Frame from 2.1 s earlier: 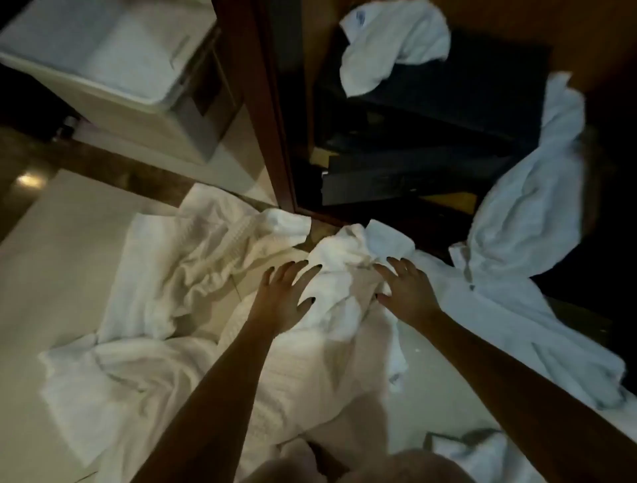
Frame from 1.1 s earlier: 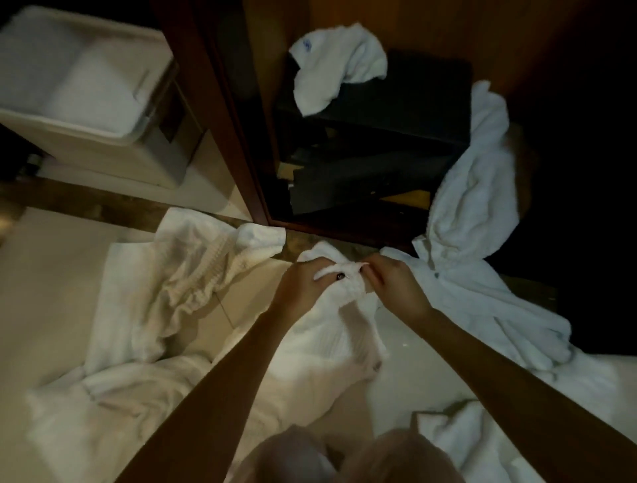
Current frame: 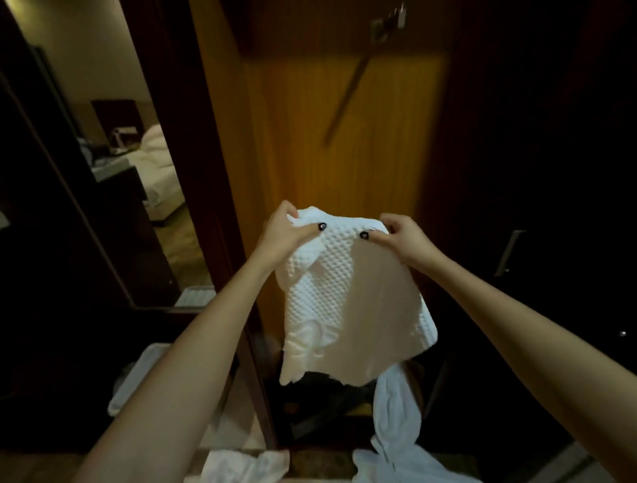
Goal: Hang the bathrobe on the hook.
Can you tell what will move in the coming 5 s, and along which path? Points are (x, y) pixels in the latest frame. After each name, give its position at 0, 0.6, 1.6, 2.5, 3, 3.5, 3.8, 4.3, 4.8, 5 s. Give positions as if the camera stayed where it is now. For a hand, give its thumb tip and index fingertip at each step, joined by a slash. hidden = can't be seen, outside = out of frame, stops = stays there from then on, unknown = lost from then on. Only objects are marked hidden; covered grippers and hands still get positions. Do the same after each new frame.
white quilted towel: (350, 304) (434, 286) (463, 279) (469, 287) (474, 294) (523, 289) (512, 287) (481, 284) (467, 282) (462, 292)
left hand: (321, 220)/(300, 219) (390, 148)/(381, 171) (416, 143)/(413, 155) (401, 158)/(402, 155) (450, 198)/(444, 192) (504, 172)/(485, 177) (491, 159)/(475, 168) (479, 171)/(463, 175) (467, 172)/(442, 177) (461, 180)/(444, 181)
right hand: (362, 229)/(388, 235) (440, 143)/(451, 164) (498, 206)/(485, 205) (452, 177)/(454, 181) (461, 197)/(461, 195) (507, 174)/(515, 172) (511, 176)/(519, 179) (486, 177)/(492, 176) (477, 170)/(485, 174) (477, 172)/(485, 171)

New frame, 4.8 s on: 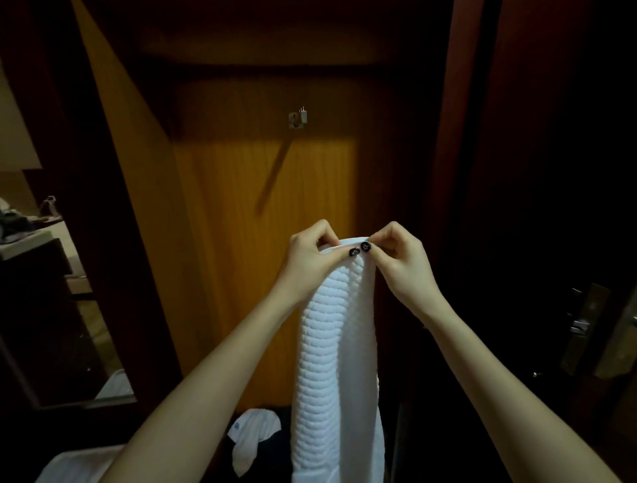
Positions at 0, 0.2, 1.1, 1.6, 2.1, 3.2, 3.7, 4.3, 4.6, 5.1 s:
white quilted towel: (336, 364) (336, 372) (356, 333) (345, 361) (324, 352) (342, 388) (335, 362) (332, 363) (366, 371) (380, 353)
left hand: (355, 245)/(334, 251) (351, 252)/(336, 254) (299, 228)/(303, 217) (343, 227)/(328, 237) (346, 216)/(345, 225) (298, 276)/(282, 281) (319, 237)/(313, 221) (324, 229)/(338, 226) (345, 249)/(332, 215) (377, 232)/(370, 212)
right hand: (363, 243)/(368, 247) (366, 243)/(369, 244) (410, 213)/(406, 207) (362, 210)/(363, 205) (353, 213)/(351, 212) (362, 235)/(360, 249) (361, 251)/(353, 240) (357, 235)/(357, 237) (367, 240)/(370, 242) (399, 205)/(399, 188)

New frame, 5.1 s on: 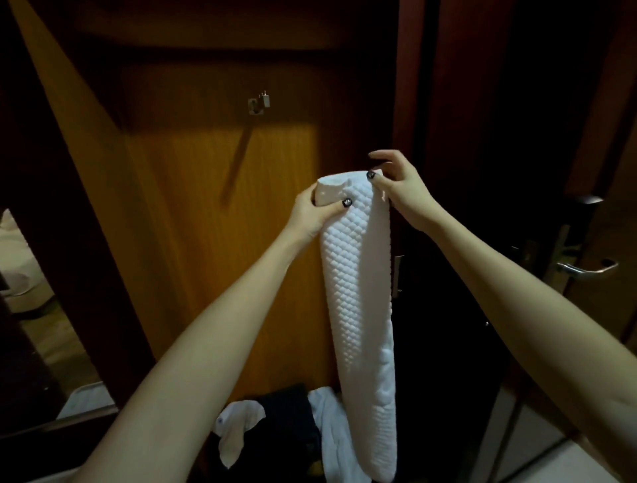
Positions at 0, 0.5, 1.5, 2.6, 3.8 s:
white quilted towel: (361, 314) (318, 298) (337, 297) (347, 288) (325, 312)
left hand: (350, 205)/(342, 187) (318, 177)/(307, 166) (331, 168)/(323, 149) (338, 246)/(328, 234) (335, 244)/(319, 253)
right hand: (368, 179)/(366, 163) (330, 199)/(329, 188) (344, 178)/(338, 163) (339, 158)/(317, 151) (327, 263)/(330, 259)

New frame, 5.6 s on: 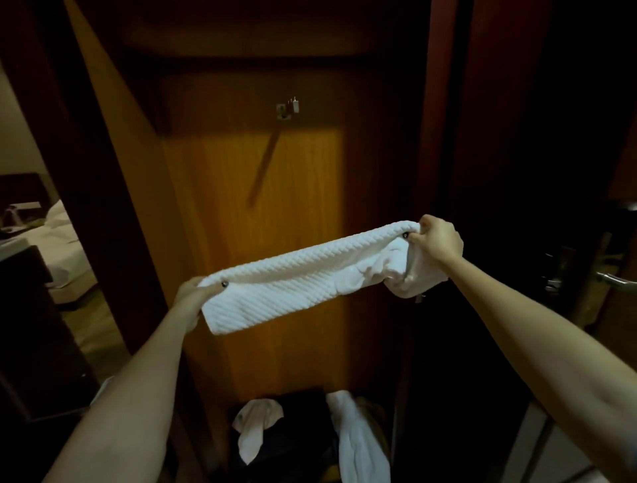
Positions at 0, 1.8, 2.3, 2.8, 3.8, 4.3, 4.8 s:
white quilted towel: (323, 274) (265, 95) (275, 127) (278, 149) (287, 149) (286, 145) (289, 154)
left hand: (228, 285)/(219, 281) (174, 90)/(169, 90) unknown
right hand: (410, 232)/(418, 235) (329, 66)/(333, 70) (346, 140)/(343, 138) (338, 171)/(341, 169) (297, 112)/(293, 102) (296, 108)/(289, 97) (299, 104)/(295, 95)

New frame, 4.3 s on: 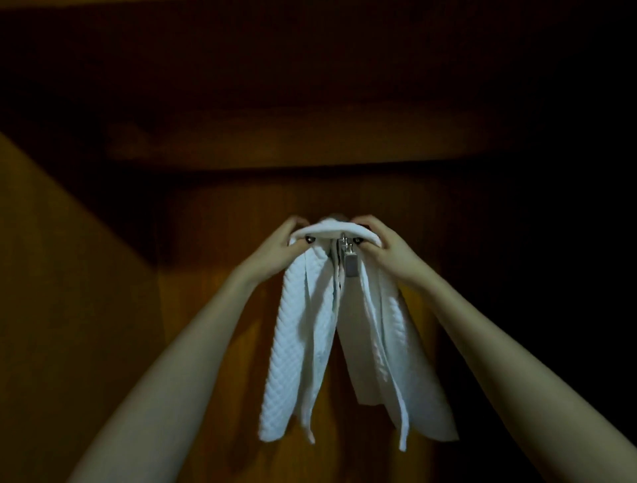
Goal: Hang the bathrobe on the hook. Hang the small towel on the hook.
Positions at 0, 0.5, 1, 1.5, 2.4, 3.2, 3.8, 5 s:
white quilted towel: (333, 314) (340, 318) (332, 307) (348, 331) (344, 333) (339, 340) stops
left hand: (317, 238)/(316, 229) (322, 228)/(327, 232) (307, 227)/(314, 229) (318, 246)/(320, 235) (326, 304)/(316, 277) outside outside outside
right hand: (357, 243)/(347, 226) (364, 231)/(359, 215) (374, 237)/(366, 220) (363, 249)/(355, 241) (369, 308)/(361, 305) outside outside outside

